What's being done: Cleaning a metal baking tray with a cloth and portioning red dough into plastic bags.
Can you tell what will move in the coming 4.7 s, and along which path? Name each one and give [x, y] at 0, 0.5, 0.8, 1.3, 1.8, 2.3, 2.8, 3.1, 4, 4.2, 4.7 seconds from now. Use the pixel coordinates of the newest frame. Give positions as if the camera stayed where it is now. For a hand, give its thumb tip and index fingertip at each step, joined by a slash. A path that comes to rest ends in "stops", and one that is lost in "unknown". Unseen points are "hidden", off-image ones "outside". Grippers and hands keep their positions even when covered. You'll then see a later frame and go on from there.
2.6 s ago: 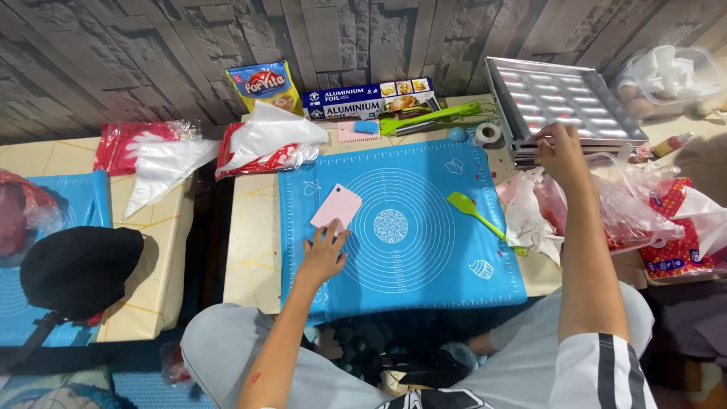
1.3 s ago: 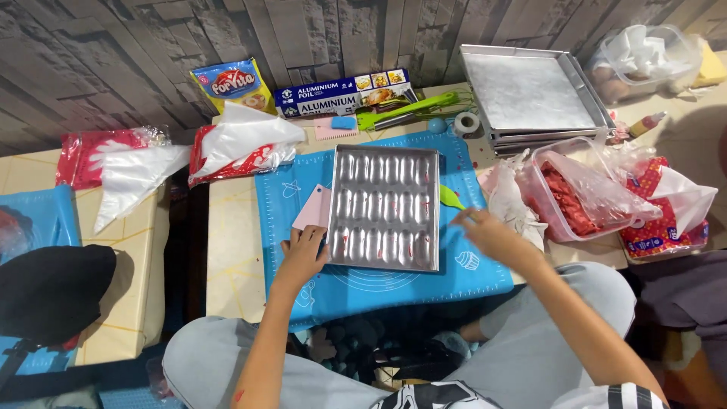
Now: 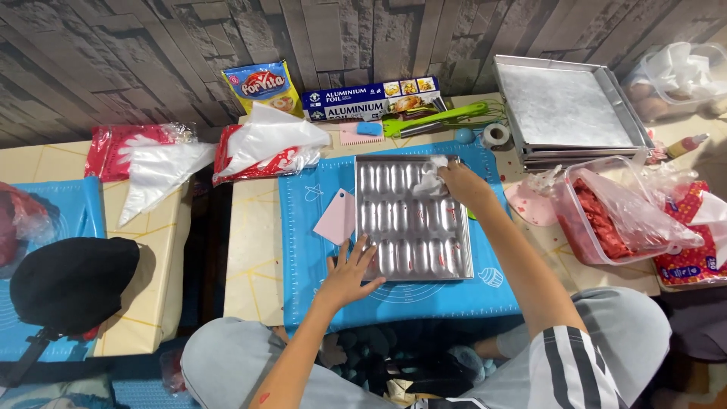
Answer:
crumpled white wiping cloth: [432, 178] [436, 180] [432, 187] [432, 195] [432, 212] [434, 231] [432, 252] [432, 262] [468, 240] [451, 256] [446, 272]
right hand: [449, 182]/[444, 175] [447, 193]/[445, 181] [448, 200]/[446, 186] [445, 206]/[443, 195] [450, 225]/[446, 210] [451, 241]/[450, 234] [450, 258]/[454, 261] [448, 268]/[453, 270] [475, 246]/[474, 228] [456, 259]/[451, 259] [447, 275]/[448, 278]

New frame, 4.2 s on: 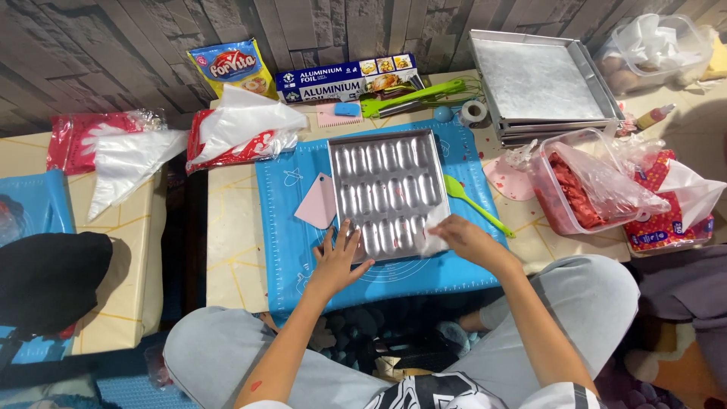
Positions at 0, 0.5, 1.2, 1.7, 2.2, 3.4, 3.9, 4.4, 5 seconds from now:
crumpled white wiping cloth: [434, 231] [430, 249] [395, 252] [451, 201] [446, 209] [426, 226] [426, 223] [422, 229] [408, 229]
right hand: [439, 235]/[435, 235] [432, 252]/[433, 255] [402, 257]/[401, 255] [468, 199]/[452, 171] [450, 202]/[447, 188] [428, 234]/[433, 232] [425, 230]/[430, 221] [418, 238]/[426, 230] [410, 234]/[415, 227]

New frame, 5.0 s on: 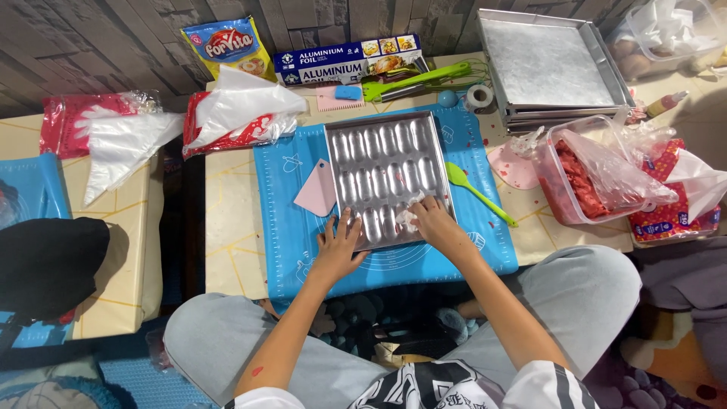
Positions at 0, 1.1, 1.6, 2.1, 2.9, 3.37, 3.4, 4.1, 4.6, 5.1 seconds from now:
crumpled white wiping cloth: [409, 217] [385, 168] [374, 144] [363, 114] [356, 128] [394, 185] [401, 184] [425, 173] [446, 157] [428, 178]
right hand: [411, 222]/[416, 215] [387, 172]/[391, 164] [382, 146]/[385, 140] [374, 125]/[371, 120] [366, 131]/[365, 127] [402, 187]/[401, 176] [406, 189]/[404, 178] [437, 177]/[427, 162] [444, 165]/[453, 152] [435, 186]/[429, 175]

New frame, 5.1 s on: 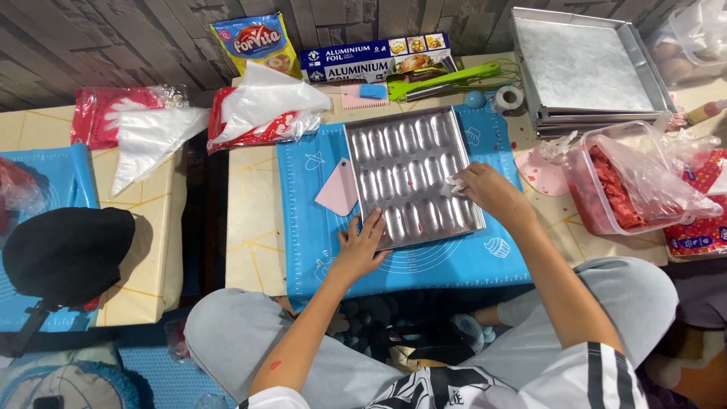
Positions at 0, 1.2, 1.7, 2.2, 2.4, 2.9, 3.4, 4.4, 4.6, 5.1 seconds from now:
crumpled white wiping cloth: [456, 183] [463, 207] [456, 229] [420, 234] [417, 225] [442, 203] [438, 219] [427, 219] [426, 222] [434, 229]
right hand: [463, 191]/[458, 180] [481, 211]/[476, 204] [471, 233]/[464, 229] [436, 236]/[426, 234] [428, 226]/[419, 220] [447, 212]/[445, 206] [443, 229]/[447, 223] [433, 229]/[434, 221] [432, 231]/[432, 220] [449, 236]/[442, 226]

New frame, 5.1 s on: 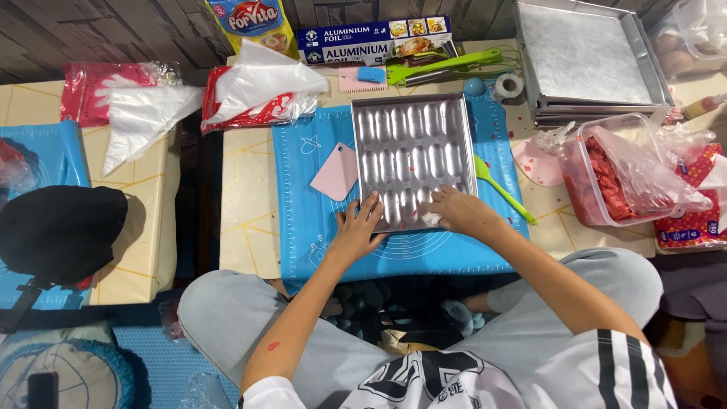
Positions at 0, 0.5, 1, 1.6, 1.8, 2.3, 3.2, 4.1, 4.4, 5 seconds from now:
crumpled white wiping cloth: [429, 216] [456, 190] [447, 193] [443, 194] [444, 200] [442, 187] [430, 169] [416, 110] [410, 130] [427, 144]
right hand: [444, 223]/[437, 213] [451, 200]/[444, 186] [444, 198]/[442, 191] [452, 197]/[447, 192] [452, 206]/[444, 194] [450, 190]/[447, 188] [434, 176]/[439, 174] [415, 119]/[420, 109] [419, 141]/[418, 131] [437, 149]/[436, 145]

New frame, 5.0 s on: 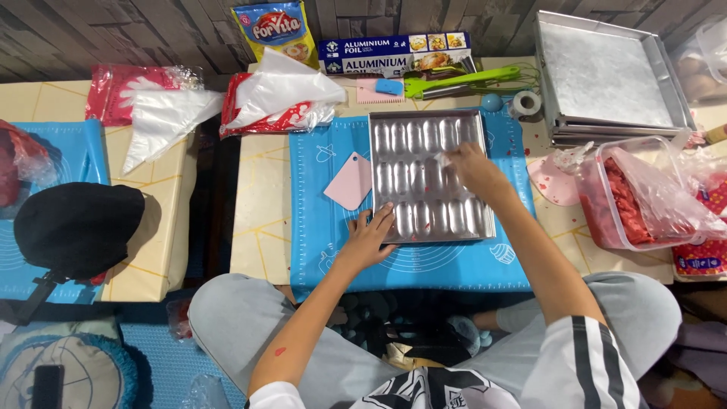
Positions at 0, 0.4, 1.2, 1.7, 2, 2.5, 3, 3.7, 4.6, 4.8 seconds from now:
crumpled white wiping cloth: [444, 160] [434, 120] [405, 149] [430, 141] [421, 151] [420, 171] [412, 167] [417, 186] [427, 217] [425, 218]
right hand: [454, 165]/[452, 162] [432, 127]/[440, 121] [413, 154]/[409, 147] [432, 141]/[434, 136] [423, 159]/[424, 153] [424, 174]/[427, 165] [419, 172]/[413, 165] [426, 192]/[424, 186] [428, 224]/[427, 215] [427, 230]/[426, 216]

